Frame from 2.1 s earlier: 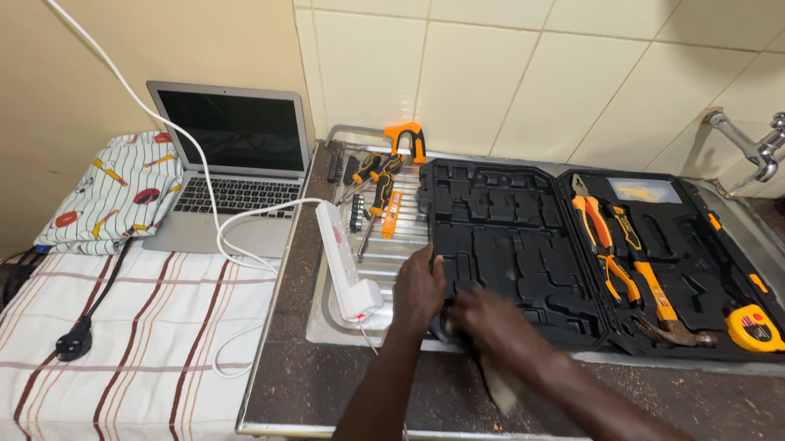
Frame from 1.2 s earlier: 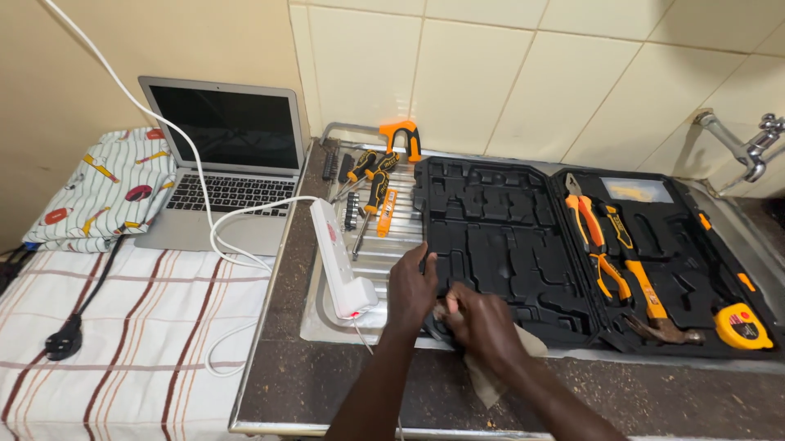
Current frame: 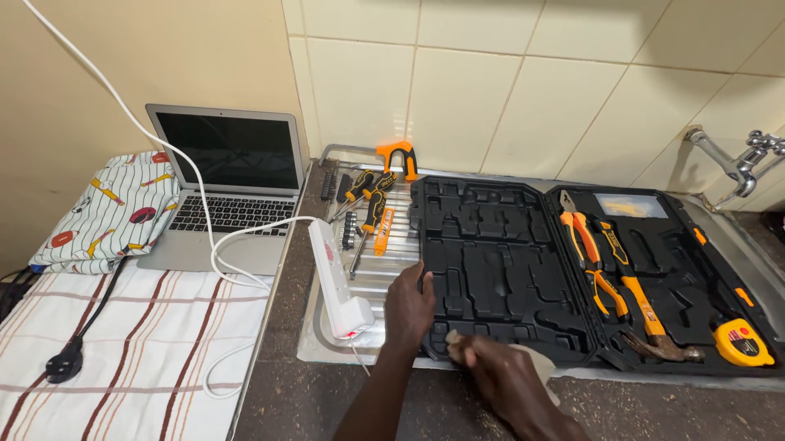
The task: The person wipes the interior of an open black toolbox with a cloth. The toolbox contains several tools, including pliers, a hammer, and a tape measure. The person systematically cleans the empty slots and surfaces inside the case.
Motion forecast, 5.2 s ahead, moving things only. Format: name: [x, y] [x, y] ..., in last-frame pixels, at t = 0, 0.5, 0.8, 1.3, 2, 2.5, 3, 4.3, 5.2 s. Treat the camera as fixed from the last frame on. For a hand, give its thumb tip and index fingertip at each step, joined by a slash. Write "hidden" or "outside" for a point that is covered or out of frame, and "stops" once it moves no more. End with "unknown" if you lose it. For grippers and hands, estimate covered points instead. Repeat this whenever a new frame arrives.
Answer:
olive-grey cloth: [537, 367] [498, 403] [492, 408] [506, 394] [521, 404] outside [573, 393] [619, 412] [521, 418]
left hand: [428, 274]/[420, 262] [429, 274]/[422, 264] [430, 274]/[422, 267] [496, 334]/[497, 326] [523, 341]/[519, 326] [539, 369]/[531, 356] [522, 386]/[499, 355] [599, 416]/[571, 406] [507, 358]/[500, 338]
right hand: [469, 355]/[467, 366] [453, 338]/[452, 334] [447, 339]/[447, 330] [503, 347]/[525, 341] [536, 356]/[540, 344] [541, 345]/[532, 333] [704, 313]/[690, 302] [642, 350]/[627, 342] [519, 350]/[500, 337]

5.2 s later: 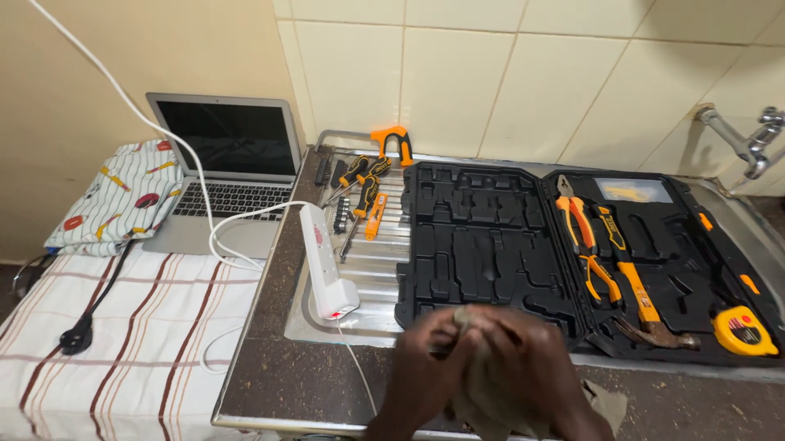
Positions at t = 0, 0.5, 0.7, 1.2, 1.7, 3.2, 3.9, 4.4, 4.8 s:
olive-grey cloth: [486, 392] [477, 372] [476, 370] [472, 376] [472, 379] [473, 382] [480, 374] [480, 383] [488, 374]
left hand: [474, 334]/[470, 315] [444, 343]/[386, 291] [446, 342]/[391, 290] [443, 344]/[393, 291] [440, 341]/[394, 292] [444, 340]/[399, 293] [451, 340]/[403, 294] [446, 341]/[407, 294] [457, 338]/[418, 301]
right hand: [489, 327]/[472, 314] [433, 317]/[444, 324] [426, 312]/[425, 323] [438, 346]/[416, 311] [428, 321]/[412, 311] [433, 318]/[430, 322] [428, 308]/[440, 292] [438, 329]/[434, 319] [437, 313]/[430, 311]

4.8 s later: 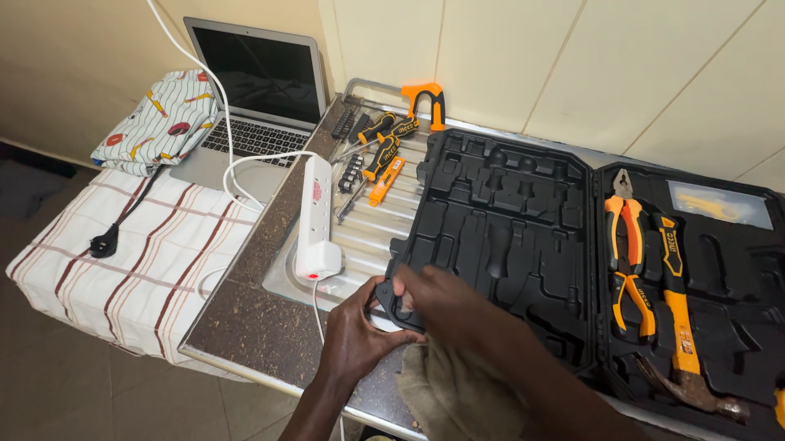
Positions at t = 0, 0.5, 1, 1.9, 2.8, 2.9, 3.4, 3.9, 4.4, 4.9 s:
left hand: [425, 341]/[393, 290] [424, 342]/[386, 281] [422, 342]/[386, 278] [416, 341]/[382, 279] [424, 341]/[386, 279] [423, 341]/[387, 279] [424, 343]/[383, 279] [426, 342]/[386, 279] [426, 341]/[386, 278] [420, 339]/[391, 285]
right hand: [407, 309]/[402, 305] [409, 279]/[410, 306] [403, 303]/[406, 298] [404, 312]/[404, 300] [444, 333]/[430, 327] [430, 327]/[426, 327] [439, 358]/[425, 337] [443, 320]/[443, 313] [448, 329]/[435, 328] [451, 310]/[431, 303]

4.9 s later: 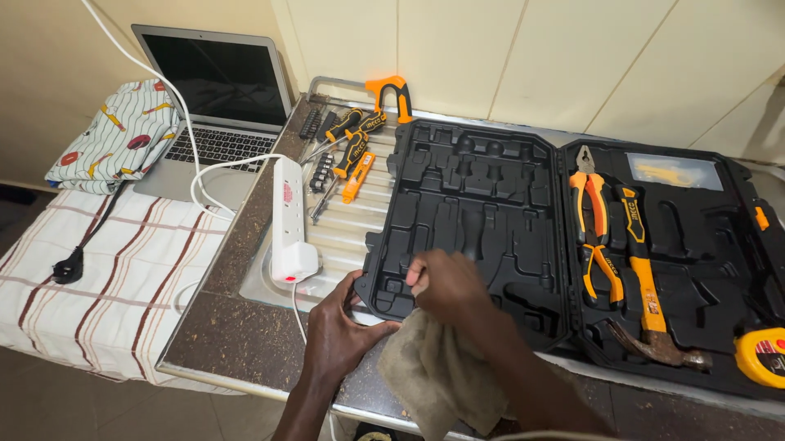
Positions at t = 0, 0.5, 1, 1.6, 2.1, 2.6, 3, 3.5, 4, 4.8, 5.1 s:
olive-grey cloth: [437, 372] [436, 380] [450, 371] [462, 372] [446, 368] [429, 365] [425, 362] [422, 363] [415, 356] [430, 360] [424, 364]
left hand: [402, 325]/[369, 276] [401, 326]/[366, 272] [402, 328]/[366, 274] [409, 330]/[366, 274] [406, 328]/[367, 273] [390, 326]/[367, 272] [385, 324]/[368, 273] [388, 321]/[365, 272] [377, 324]/[367, 275] [406, 327]/[368, 275] [399, 325]/[367, 272]
right hand: [430, 294]/[410, 289] [424, 296]/[424, 302] [426, 297]/[411, 277] [425, 296]/[417, 286] [419, 312]/[419, 289] [393, 280]/[385, 280] [388, 285]/[394, 261] [407, 286]/[397, 266] [375, 276]/[371, 271] [431, 318]/[453, 291] [414, 310]/[430, 286]

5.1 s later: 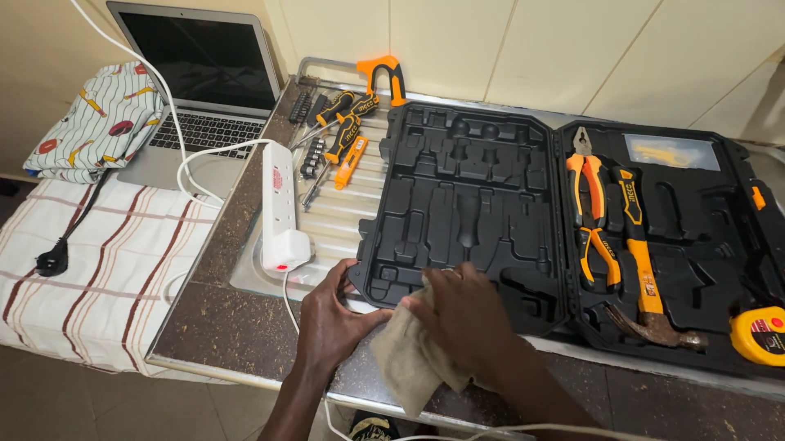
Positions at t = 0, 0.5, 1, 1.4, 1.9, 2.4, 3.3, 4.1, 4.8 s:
olive-grey cloth: [417, 353] [418, 352] [452, 349] [452, 350] [507, 337] [467, 346] [473, 339] [462, 343] [470, 346]
right hand: [406, 299]/[422, 275] [415, 296]/[437, 285] [471, 329]/[458, 310] [454, 307]/[468, 284] [375, 320]/[381, 267] [471, 309]/[478, 273] [490, 341]/[511, 276] [459, 311]/[444, 291] [461, 311]/[462, 287]

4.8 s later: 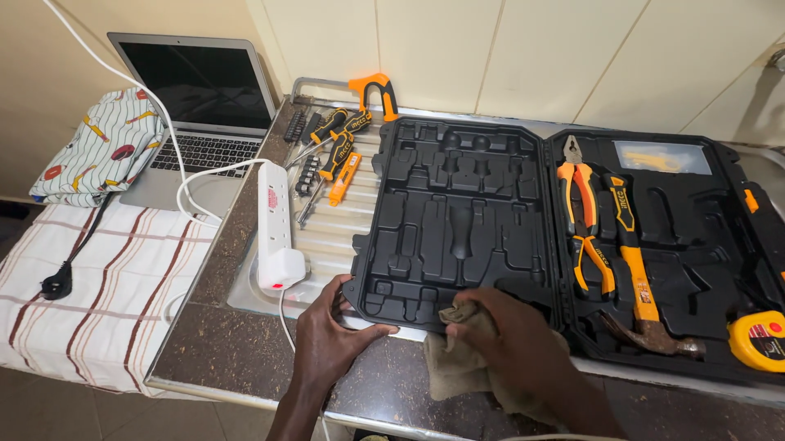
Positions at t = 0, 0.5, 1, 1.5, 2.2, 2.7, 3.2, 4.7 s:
right hand: [455, 326]/[457, 301] [435, 306]/[423, 298] [443, 311]/[432, 291] [447, 313]/[432, 306] [444, 307]/[435, 292] [436, 310]/[429, 290] [438, 295]/[430, 288] [440, 299]/[431, 293]

